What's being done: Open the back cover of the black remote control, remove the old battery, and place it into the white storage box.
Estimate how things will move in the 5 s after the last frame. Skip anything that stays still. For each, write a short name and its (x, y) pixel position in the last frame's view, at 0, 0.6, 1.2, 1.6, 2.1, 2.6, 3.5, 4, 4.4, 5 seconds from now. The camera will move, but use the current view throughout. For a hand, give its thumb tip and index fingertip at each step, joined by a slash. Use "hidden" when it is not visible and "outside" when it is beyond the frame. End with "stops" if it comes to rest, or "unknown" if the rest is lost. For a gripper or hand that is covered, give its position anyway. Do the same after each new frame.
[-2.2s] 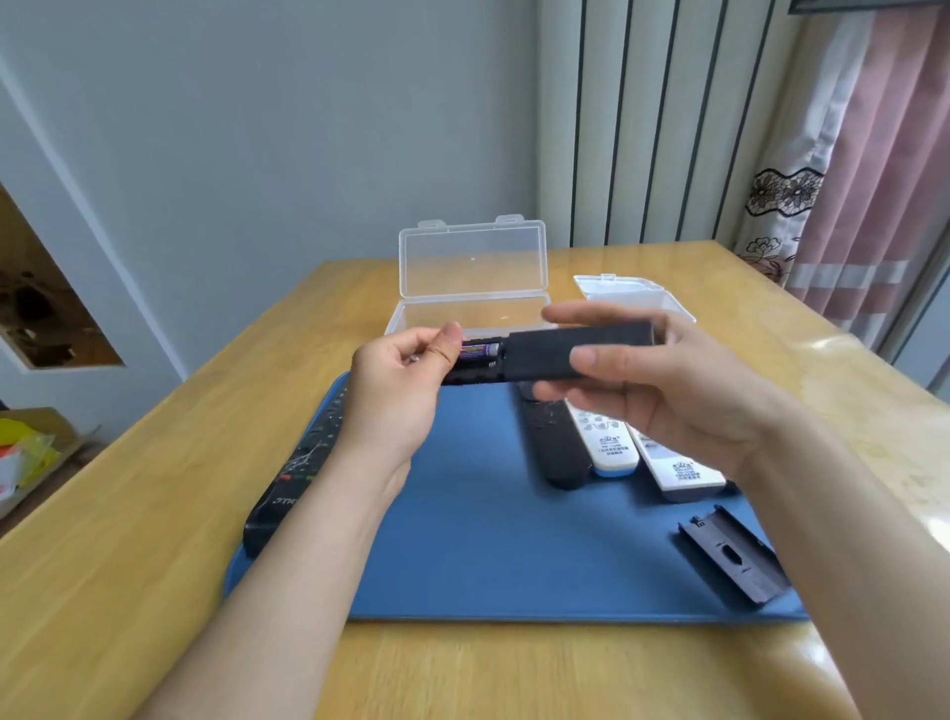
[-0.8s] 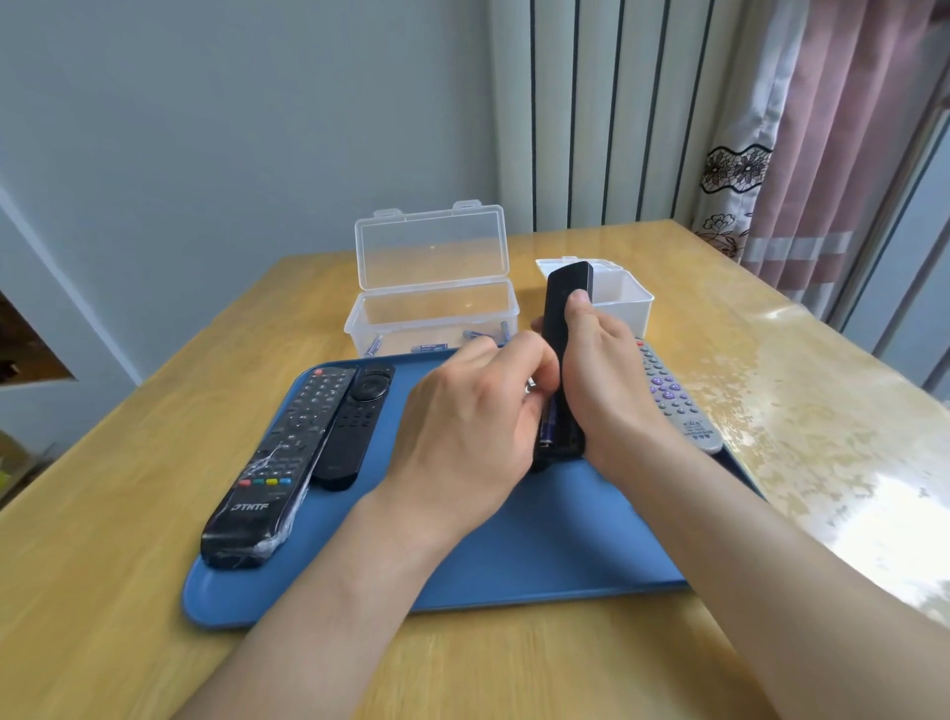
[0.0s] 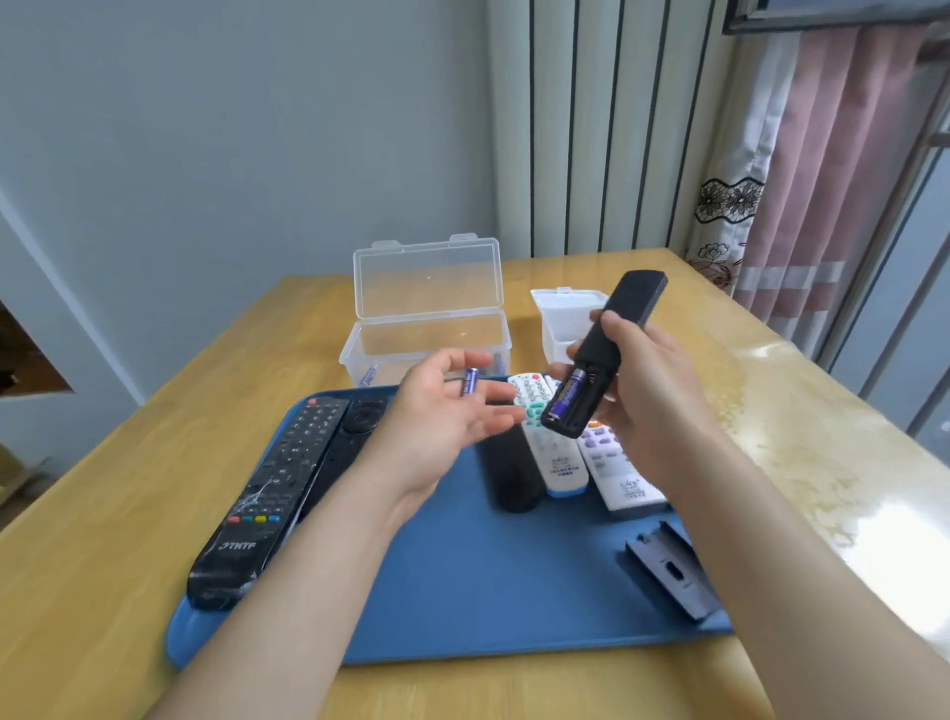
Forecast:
flat black remote control: (604, 350) (683, 311) (530, 312) (543, 312) (547, 319) (571, 324) (553, 329) (556, 337) (565, 334) (564, 331)
purple battery: (567, 395) (666, 351) (516, 372) (519, 384) (521, 391) (538, 396) (529, 400) (535, 399) (541, 401) (543, 405)
left hand: (482, 395)/(493, 363) (585, 286)/(612, 279) (536, 375)/(503, 372) (527, 398)/(504, 376) (535, 403)/(510, 382) (556, 408)/(524, 393) (550, 399)/(512, 398) (552, 406)/(519, 388) (555, 409)/(522, 398) (556, 414)/(528, 406)
right hand: (604, 313)/(583, 316) (695, 263)/(650, 276) (523, 358)/(495, 354) (516, 370)/(494, 353) (513, 373)/(491, 354) (530, 383)/(506, 367) (519, 387)/(493, 364) (525, 383)/(505, 364) (536, 390)/(512, 372) (540, 398)/(516, 378)

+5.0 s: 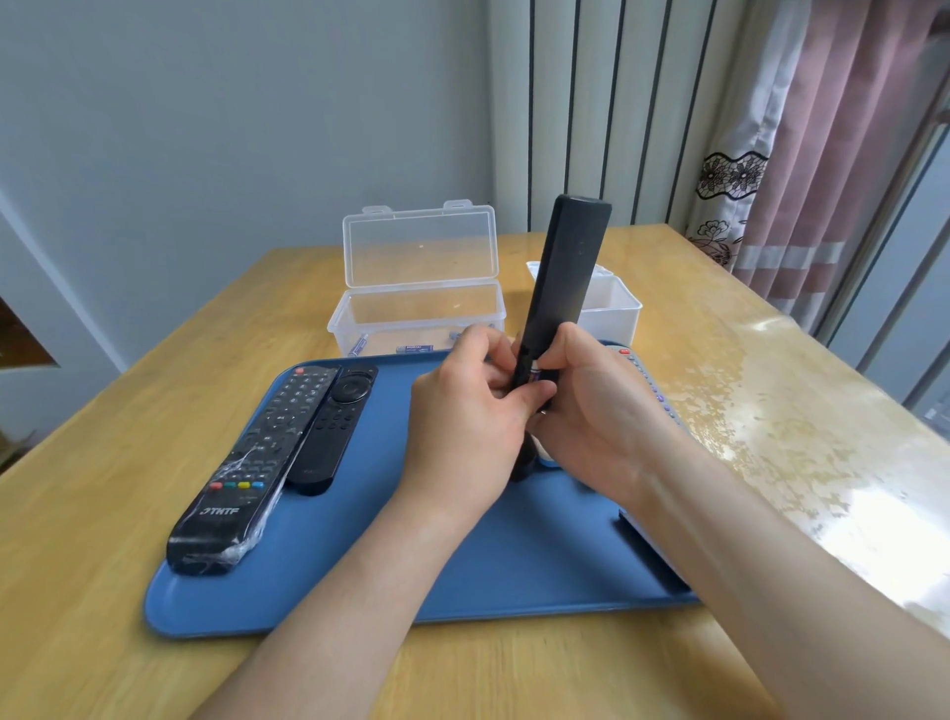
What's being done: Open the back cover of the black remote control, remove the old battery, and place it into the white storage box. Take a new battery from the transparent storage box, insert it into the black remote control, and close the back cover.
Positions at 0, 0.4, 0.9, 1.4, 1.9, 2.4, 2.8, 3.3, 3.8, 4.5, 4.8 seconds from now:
flat black remote control: (558, 300) (553, 302) (554, 297) (567, 306) (668, 250) (617, 241) (564, 293) (502, 249) (496, 265) (516, 234) (495, 227)
flat black battery cover: (650, 551) (650, 551) (650, 551) (650, 551) (650, 551) (662, 540) (577, 539) (532, 533) stops
purple battery: (534, 377) (525, 365) (513, 350) (517, 357) (565, 271) hidden hidden hidden hidden hidden hidden
left hand: (548, 387)/(519, 377) (549, 376)/(532, 362) (504, 367)/(510, 312) (521, 347)/(520, 326) (562, 263)/(587, 254) (661, 528)/(684, 501) (604, 561)/(583, 523) (419, 283)/(450, 286) (501, 298)/(486, 336) (457, 276)/(464, 265) (448, 272)/(457, 268)
right hand: (532, 370)/(508, 349) (531, 396)/(507, 358) (519, 333)/(486, 326) (545, 309)/(510, 322) (650, 295)/(636, 285) (606, 284)/(600, 279) (545, 327)/(541, 329) (486, 276)/(495, 282) (497, 290)/(493, 293) (500, 267)/(499, 270) (459, 263)/(466, 267)

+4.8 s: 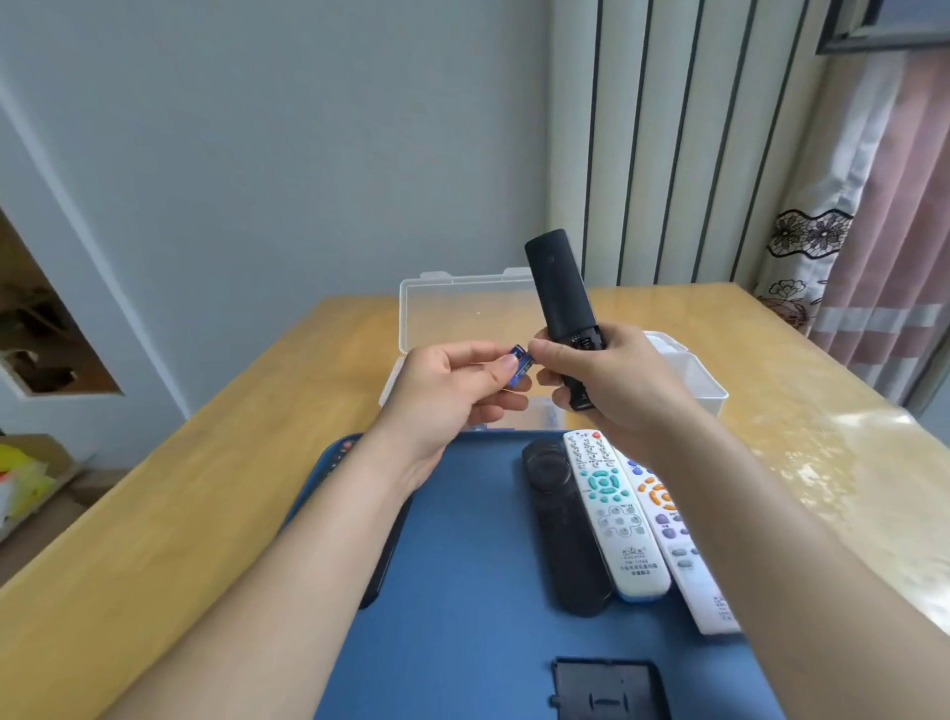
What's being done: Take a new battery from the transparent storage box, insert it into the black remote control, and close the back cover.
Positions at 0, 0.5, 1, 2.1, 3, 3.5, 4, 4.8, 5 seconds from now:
flat black remote control: (567, 312) (607, 319) (605, 336) (599, 416) (602, 424) (562, 425) (582, 446) (554, 446) (540, 447)
blue and yellow battery: (518, 367) (582, 389) (572, 394) (526, 452) (607, 493) (597, 487) (588, 482) (565, 517) (546, 518)
blue and yellow battery: hidden hidden hidden (455, 477) (483, 496) (497, 505) (481, 480) (522, 482) (501, 471)
left hand: (514, 359)/(524, 355) (514, 396)/(527, 402) (558, 417)/(547, 402) (518, 470)/(521, 446) (604, 542)/(614, 509) (576, 550)/(576, 511) (494, 491)/(512, 431) (522, 484)/(550, 458) (521, 475)/(510, 445)
right hand: (527, 350)/(533, 352) (586, 358)/(588, 348) (572, 367)/(580, 365) (544, 454)/(551, 433) (623, 406)/(545, 429) (576, 424)/(506, 442) (555, 514)/(531, 449) (554, 444)/(503, 455) (544, 446)/(486, 454)

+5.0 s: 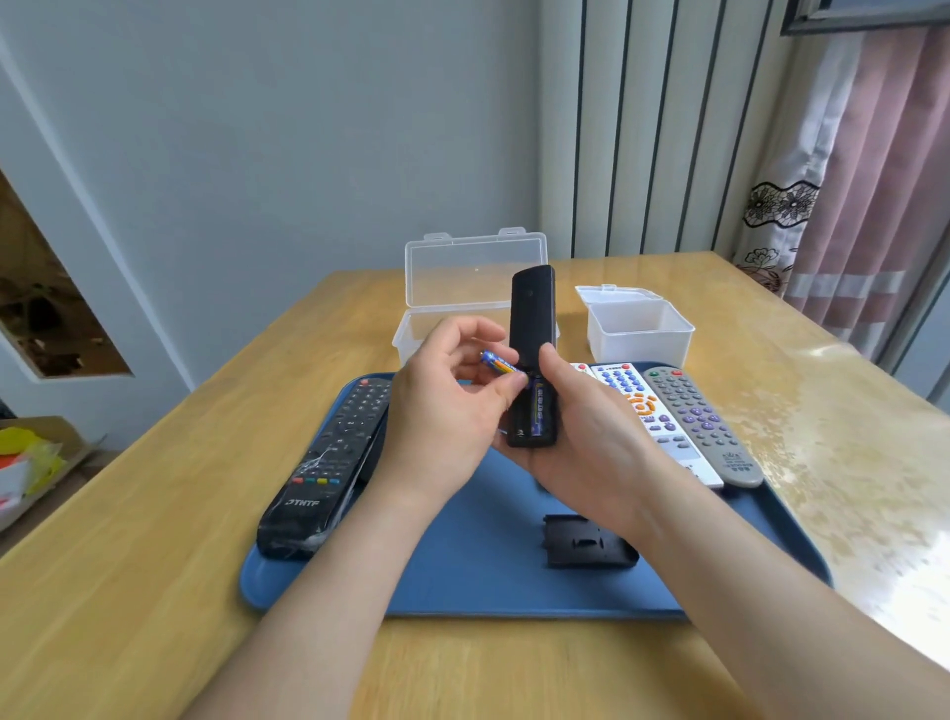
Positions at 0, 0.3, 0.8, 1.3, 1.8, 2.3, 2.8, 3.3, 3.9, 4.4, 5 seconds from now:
flat black remote control: (531, 352) (532, 349) (548, 343) (589, 331) (604, 332) (542, 358) (540, 353) (555, 339) (510, 369) (497, 421) (496, 411)
flat black battery cover: (589, 542) (589, 542) (589, 542) (589, 542) (585, 473) (502, 384) (544, 410) (554, 391) hidden hidden hidden
blue and yellow battery: (537, 408) (535, 407) (548, 399) (586, 378) (610, 383) (552, 416) hidden hidden hidden hidden hidden
blue and yellow battery: (500, 365) (519, 385) (533, 390) (570, 378) (594, 383) (537, 420) hidden hidden hidden hidden hidden
left hand: (517, 371)/(507, 340) (515, 366)/(505, 330) (546, 386)/(544, 356) (547, 398)/(557, 362) (589, 448)/(579, 474) (514, 374)/(499, 329) (558, 394)/(560, 364) (543, 423)/(553, 360) (504, 378)/(519, 377) (494, 419)/(490, 385) (536, 453)/(491, 451)
right hand: (535, 351)/(487, 359) (536, 350)/(485, 359) (550, 337)/(502, 346) (557, 374)/(544, 342) (580, 333)/(562, 341) (521, 356)/(492, 363) (557, 335)/(500, 349) (570, 337)/(521, 352) (486, 424)/(509, 367) (519, 489)/(526, 421) (533, 460)/(497, 428)

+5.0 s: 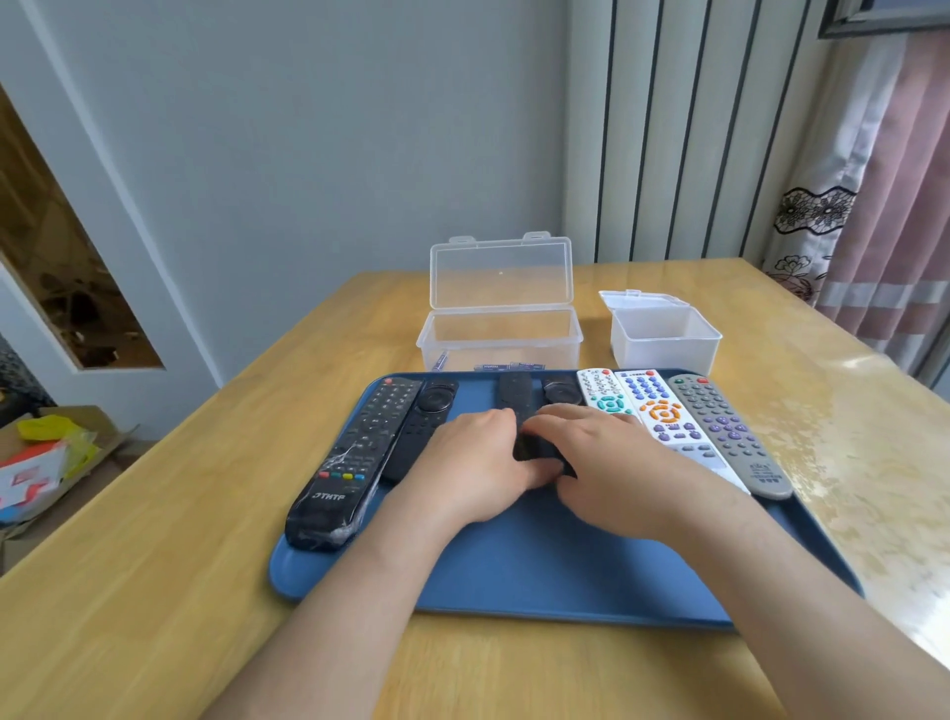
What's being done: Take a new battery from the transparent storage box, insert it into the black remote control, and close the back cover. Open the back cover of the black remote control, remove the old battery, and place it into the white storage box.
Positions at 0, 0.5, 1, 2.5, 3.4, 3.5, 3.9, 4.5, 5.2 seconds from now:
flat black remote control: (518, 414) (521, 422) (555, 469) stops
rounded black remote control: (419, 428) (427, 407) (514, 353) (618, 360) (590, 361) (581, 362) (581, 365) (598, 366) (594, 365)
curved black battery cover: hidden hidden hidden (541, 352) (536, 546) stops
purple battery: hidden hidden hidden (603, 408) (577, 410) (570, 412) (566, 415) (569, 410) (573, 387)
purple battery: hidden hidden hidden (618, 408) (595, 414) (588, 416) (582, 417) (584, 409) (586, 409)
left hand: (558, 458)/(512, 454) (440, 436)/(432, 429) (503, 369)/(512, 337) (518, 327)/(542, 321) (533, 417)/(517, 432) (554, 404)/(553, 389) (563, 432)/(588, 383) (563, 414)/(581, 372) (569, 413)/(574, 377)
right hand: (554, 465)/(518, 432) (514, 460)/(519, 440) (527, 363)/(492, 362) (617, 346)/(585, 344) (580, 392)/(548, 344) (574, 396)/(538, 357) (569, 363)/(544, 365) (578, 357)/(562, 352) (575, 362)/(558, 354)

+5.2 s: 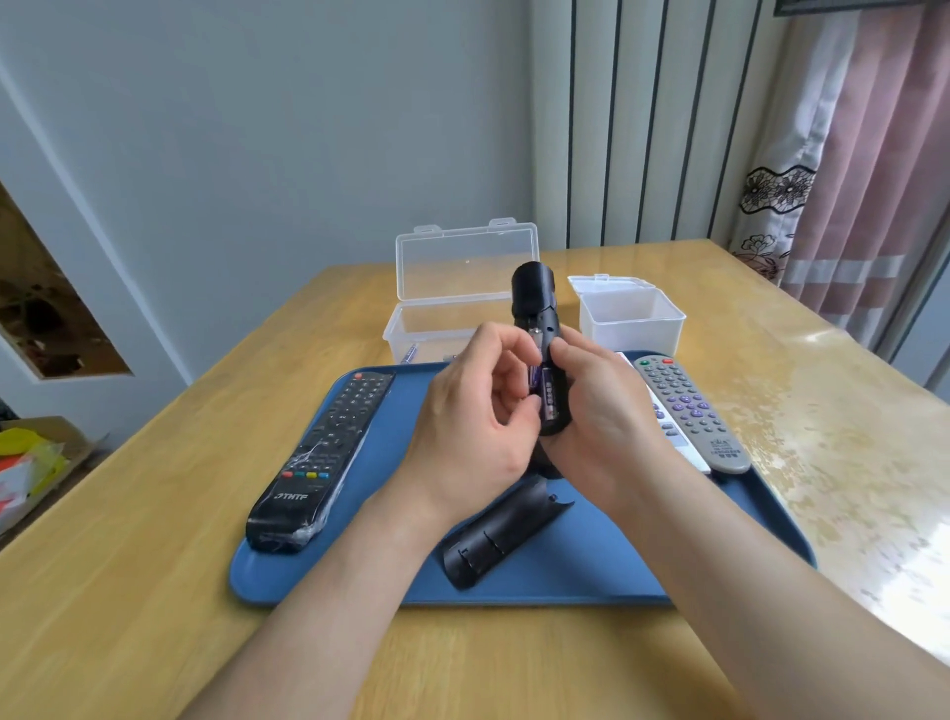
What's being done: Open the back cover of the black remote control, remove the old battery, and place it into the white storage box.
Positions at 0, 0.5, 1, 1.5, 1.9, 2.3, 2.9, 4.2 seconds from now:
rounded black remote control: (540, 347) (541, 344) (533, 333) (530, 349) (530, 352) (524, 338) (502, 370) (521, 360)
purple battery: (533, 371) (480, 360) hidden hidden hidden hidden hidden hidden
purple battery: (549, 393) (547, 395) (535, 384) (543, 390) (544, 394) (548, 382) (520, 405) (513, 375)
left hand: (531, 398)/(533, 362) (486, 358)/(508, 338) (550, 402)/(544, 408) (537, 398)/(538, 377) (547, 407)/(547, 366) (560, 397)/(548, 343) (524, 427)/(535, 371) (492, 367)/(517, 364)
right hand: (537, 347)/(518, 339) (538, 345)/(510, 326) (540, 332)/(517, 299) (544, 344)/(501, 341) (545, 349)/(505, 341) (531, 338)/(493, 346) (525, 318)/(486, 372) (528, 329)/(493, 348)

